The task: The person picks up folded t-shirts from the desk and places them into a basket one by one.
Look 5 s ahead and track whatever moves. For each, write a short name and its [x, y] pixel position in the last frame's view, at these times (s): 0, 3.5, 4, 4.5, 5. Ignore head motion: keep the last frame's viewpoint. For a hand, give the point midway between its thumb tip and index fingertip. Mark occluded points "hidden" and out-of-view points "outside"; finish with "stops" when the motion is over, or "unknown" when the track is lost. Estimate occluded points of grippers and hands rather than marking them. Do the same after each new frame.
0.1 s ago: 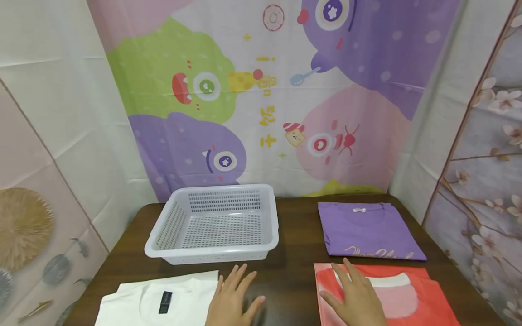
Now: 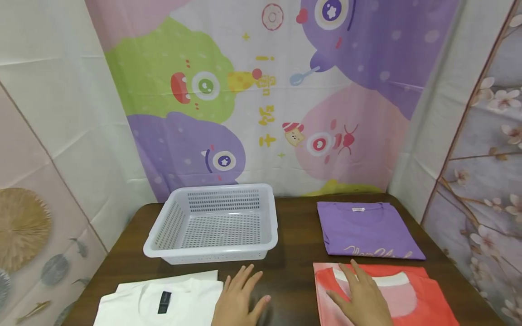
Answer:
red and pink t-shirt: [390, 303] [335, 301] [319, 301] [297, 302] [298, 304]
left hand: [264, 278] [276, 314] unknown

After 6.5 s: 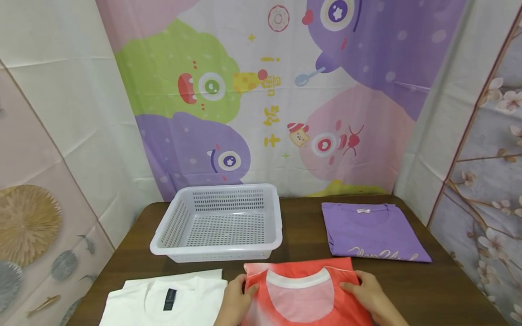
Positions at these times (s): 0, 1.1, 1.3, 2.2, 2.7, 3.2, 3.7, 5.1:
red and pink t-shirt: [303, 299] [281, 278] [274, 272] [245, 243] [233, 232] [226, 222] [217, 212] [218, 211]
left hand: [254, 275] [229, 254] [223, 248] [192, 223] [180, 215] [172, 206] [164, 197] [170, 196]
right hand: [335, 275] [320, 254] [313, 248] [286, 221] [279, 213] [273, 201] [262, 194] [257, 194]

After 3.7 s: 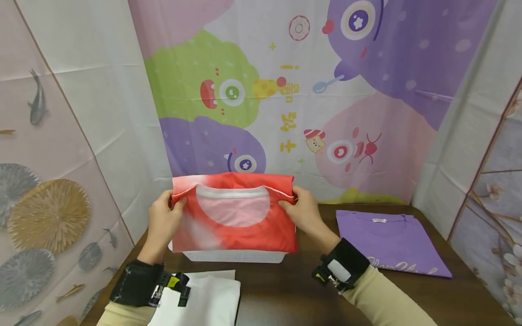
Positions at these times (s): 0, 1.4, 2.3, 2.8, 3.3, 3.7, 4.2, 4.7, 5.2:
red and pink t-shirt: [234, 213] [234, 211] [233, 221] [233, 223] [233, 224] [233, 226] [234, 227] [236, 229] [241, 231]
left hand: [184, 195] [189, 195] [190, 209] [191, 214] [192, 217] [193, 220] [200, 223] [206, 222] [207, 221]
right hand: [279, 197] [272, 198] [272, 214] [271, 217] [271, 219] [269, 221] [266, 224] stops

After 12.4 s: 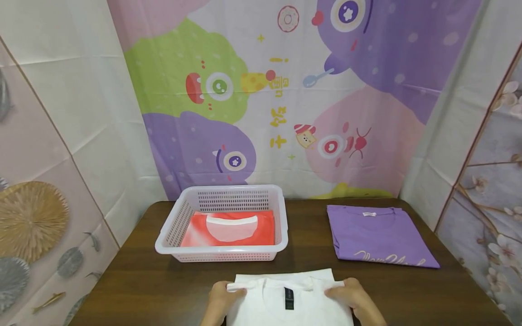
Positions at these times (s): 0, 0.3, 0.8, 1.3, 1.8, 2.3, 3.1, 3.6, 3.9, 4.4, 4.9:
white t-shirt: [288, 302] [288, 302] [288, 300] [287, 296] [288, 294] [286, 292] [284, 290] [280, 285] [276, 282] [268, 273] [260, 258]
left hand: [239, 283] [238, 283] [239, 279] [240, 277] [238, 279] [234, 279] [229, 273] [225, 266] [221, 263] [212, 255] [204, 243]
right hand: [324, 286] [323, 288] [322, 285] [324, 281] [328, 282] [328, 279] [330, 277] [328, 269] [322, 264] [315, 254] [307, 242]

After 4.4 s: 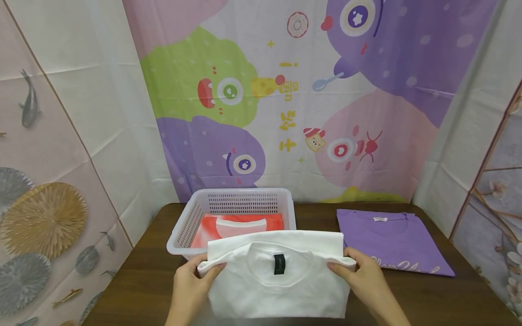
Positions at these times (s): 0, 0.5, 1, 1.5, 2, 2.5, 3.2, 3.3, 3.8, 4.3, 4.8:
white t-shirt: [277, 275] [269, 261] [257, 250] [241, 237] [235, 225] [231, 216] [231, 217] [232, 219] [233, 225] [234, 228] [234, 229]
left hand: [221, 256] [214, 244] [202, 234] [186, 222] [182, 210] [179, 199] [184, 199] [186, 200] [190, 206] [191, 215] [194, 219]
right hand: [325, 258] [317, 245] [305, 236] [291, 223] [284, 211] [278, 203] [274, 205] [274, 207] [274, 213] [272, 219] [270, 224]

